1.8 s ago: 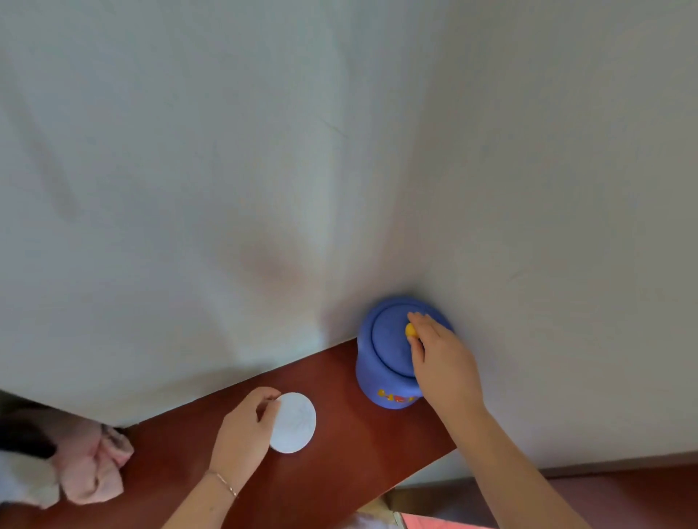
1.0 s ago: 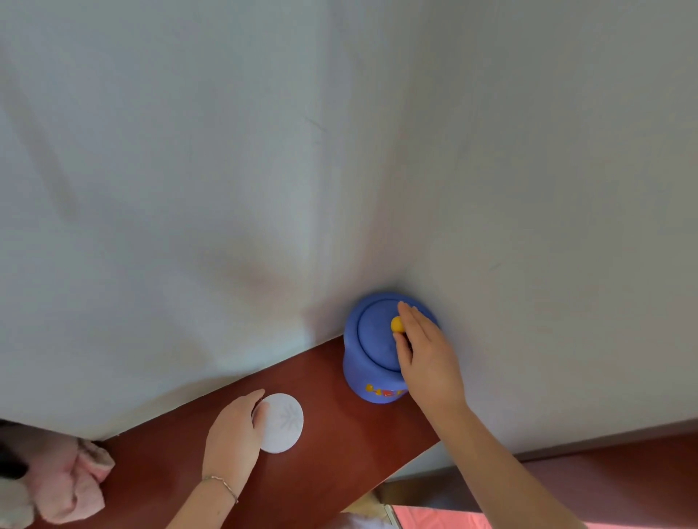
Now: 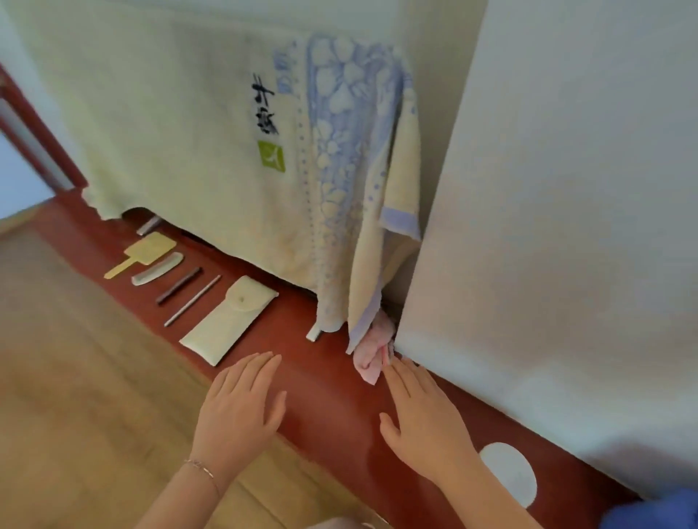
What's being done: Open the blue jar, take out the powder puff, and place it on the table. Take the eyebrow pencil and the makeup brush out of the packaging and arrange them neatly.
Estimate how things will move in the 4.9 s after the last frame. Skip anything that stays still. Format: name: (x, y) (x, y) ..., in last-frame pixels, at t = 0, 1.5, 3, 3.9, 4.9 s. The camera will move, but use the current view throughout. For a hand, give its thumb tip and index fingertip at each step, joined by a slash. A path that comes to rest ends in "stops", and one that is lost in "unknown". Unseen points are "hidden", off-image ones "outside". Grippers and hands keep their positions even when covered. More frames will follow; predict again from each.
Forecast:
dark makeup pen: (179, 286) (179, 286) (166, 263) (148, 239) (102, 231)
short dark pen cap: (196, 272) (196, 272) (198, 264) (183, 244) (152, 253)
left hand: (281, 395)/(275, 370) (98, 341)/(117, 324) (169, 276)/(178, 266) (166, 260)/(168, 256) (139, 259)/(144, 257)
right hand: (384, 424)/(393, 380) (193, 333)/(220, 301) (182, 262)/(178, 261) (170, 262)/(165, 262) (169, 250)/(160, 255)

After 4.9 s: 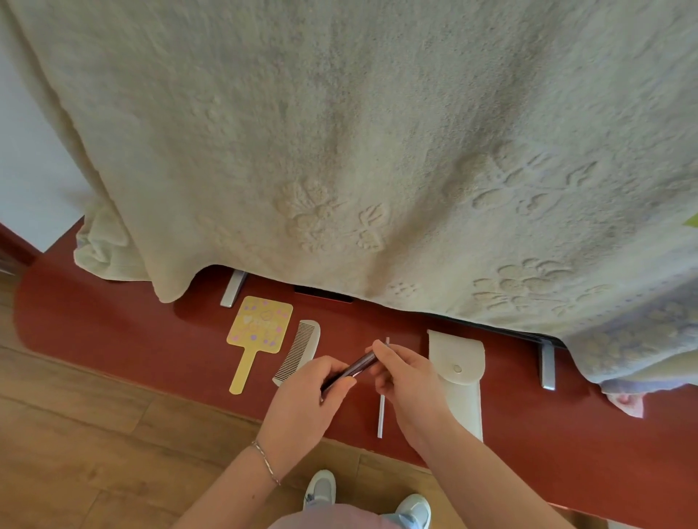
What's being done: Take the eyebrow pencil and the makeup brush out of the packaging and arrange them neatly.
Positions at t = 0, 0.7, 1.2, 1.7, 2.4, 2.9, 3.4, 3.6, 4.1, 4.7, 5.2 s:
dark makeup pen: (349, 371) (330, 367) (339, 359) (340, 361) (344, 376) stops
short dark pen cap: (369, 359) (361, 323) (349, 321) (355, 314) stops
thin white eyebrow pencil: (382, 401) (382, 401) (382, 401) (382, 401) (389, 389) (403, 368) (399, 353) (392, 408) (378, 367) (374, 359) (367, 374)
small translucent pencil cap: hidden hidden hidden hidden hidden (414, 334) (413, 320) (450, 299) (397, 324) (392, 322) (395, 330)
left hand: (355, 374)/(355, 368) (335, 367)/(326, 361) (344, 360)/(331, 354) (349, 366)/(331, 360) (380, 359)/(370, 362) (412, 381)/(403, 374) (406, 366)/(395, 359) (399, 420)/(384, 420) (383, 370)/(370, 375) (387, 369)/(368, 376) (417, 386)/(413, 380)
right hand: (376, 342)/(364, 352) (361, 323)/(357, 310) (354, 341)/(354, 325) (378, 328)/(385, 324) (399, 340)/(400, 351) (414, 338)/(404, 344) (413, 320)/(402, 330) (450, 298)/(442, 307) (401, 318)/(399, 333) (395, 322)/(401, 329) (459, 381)/(448, 339)

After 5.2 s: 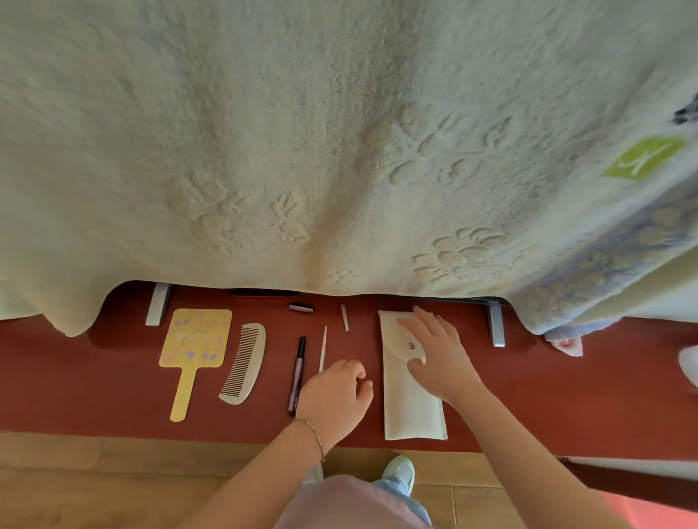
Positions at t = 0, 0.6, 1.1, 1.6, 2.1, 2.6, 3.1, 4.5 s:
cream brush pouch: (410, 376) (409, 397) (424, 411) (428, 411) (414, 411) (387, 414) (369, 406) (392, 404)
makeup brush in clear sleeve: hidden hidden hidden hidden (456, 354) (451, 342) (466, 356) (461, 338)
makeup brush in clear sleeve: hidden hidden hidden hidden (534, 378) (497, 356) (501, 366) (519, 386)
left hand: (373, 373)/(369, 366) (407, 371)/(400, 365) (417, 392)/(414, 366) (422, 410)/(427, 367) (411, 406)/(418, 368) (381, 413)/(389, 380) (362, 400)/(367, 372) (393, 394)/(388, 366)
right hand: (415, 358)/(400, 317) (426, 365)/(415, 360) (471, 323)/(470, 316) (448, 355)/(448, 333) (449, 327)/(454, 326) (479, 292)/(481, 291) (492, 310)/(494, 305) (466, 325)/(468, 313)

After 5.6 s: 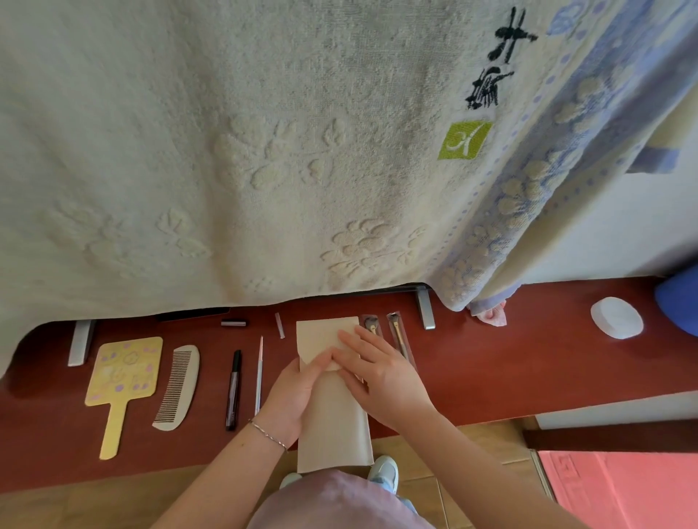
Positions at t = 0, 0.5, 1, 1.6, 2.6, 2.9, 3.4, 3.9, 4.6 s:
cream brush pouch: (333, 395) (335, 389) (340, 385) (337, 386) (333, 381) (335, 383) (334, 384) (332, 371) (332, 366)
left hand: (336, 350)/(335, 351) (338, 351)/(341, 351) (326, 346)/(339, 343) (320, 342)/(338, 343) (335, 346)/(332, 337) (335, 350)/(334, 344) (332, 348)/(329, 341) (322, 352)/(295, 313) (337, 411)/(328, 360)
right hand: (341, 367)/(331, 351) (338, 343)/(339, 334) (335, 344)/(356, 307) (338, 348)/(335, 340) (350, 339)/(345, 328) (350, 344)/(346, 324) (340, 345)/(339, 337) (340, 337)/(343, 331) (342, 357)/(351, 322)

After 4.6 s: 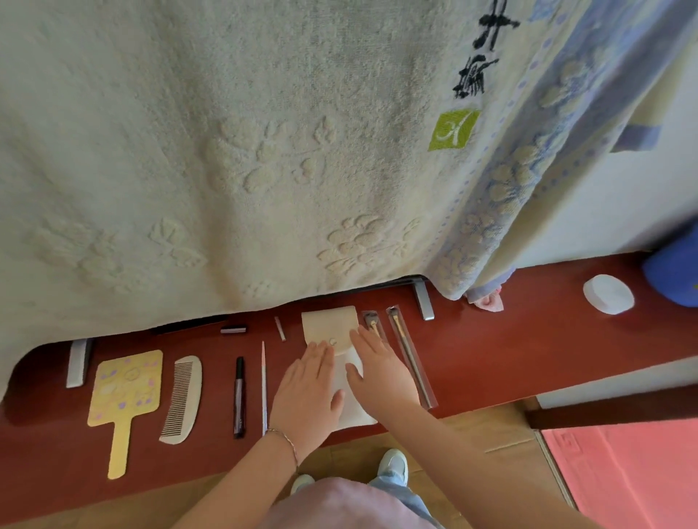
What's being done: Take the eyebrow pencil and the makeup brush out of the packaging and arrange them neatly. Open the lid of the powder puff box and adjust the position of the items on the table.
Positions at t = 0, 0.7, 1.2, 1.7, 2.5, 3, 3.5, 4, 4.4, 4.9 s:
round white powder puff box: (609, 293) (609, 293) (609, 293) (609, 293) (609, 293) (619, 308) (634, 313) (614, 313) (585, 334) (507, 358)
left hand: (345, 408)/(332, 359) (526, 411)/(520, 374) (586, 390)/(588, 351) (598, 356)/(595, 325) (599, 322)/(578, 298) (595, 286)/(609, 292) (602, 281)/(641, 301) (594, 297)/(612, 301) (555, 339)/(558, 336) (487, 376)/(483, 358)
right hand: (346, 355)/(351, 319) (612, 454)/(628, 431) outside (696, 407)/(696, 374) (602, 302)/(596, 264) (644, 319)/(614, 271) (672, 278)/(634, 272) (653, 247)/(627, 269) (609, 273)/(602, 283) (527, 302)/(522, 319)

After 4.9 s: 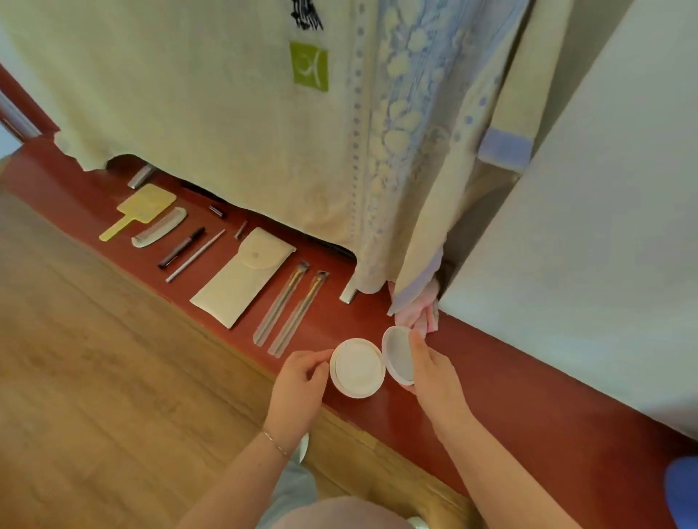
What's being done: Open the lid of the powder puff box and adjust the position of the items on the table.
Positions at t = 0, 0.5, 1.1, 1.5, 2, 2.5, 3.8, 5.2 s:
round white powder puff box: (358, 368) (343, 343) (340, 345) (337, 344) (336, 342) (334, 341) (333, 339) (312, 325)
makeup brush in clear sleeve: (280, 304) (280, 304) (280, 304) (280, 304) (280, 304) (280, 304) (289, 281) (277, 280)
left hand: (323, 361)/(336, 349) (316, 333)/(316, 343) (318, 338)/(318, 342) (314, 342)/(315, 344) (310, 340)/(315, 344) (295, 348)/(307, 315) (278, 314)/(296, 284) (226, 307)/(239, 274)
right hand: (410, 332)/(400, 348) (393, 307)/(384, 334) (379, 310)/(378, 341) (375, 306)/(371, 333) (383, 306)/(376, 321) (376, 326)/(373, 328) (372, 325)/(367, 327) (217, 302)/(236, 269)

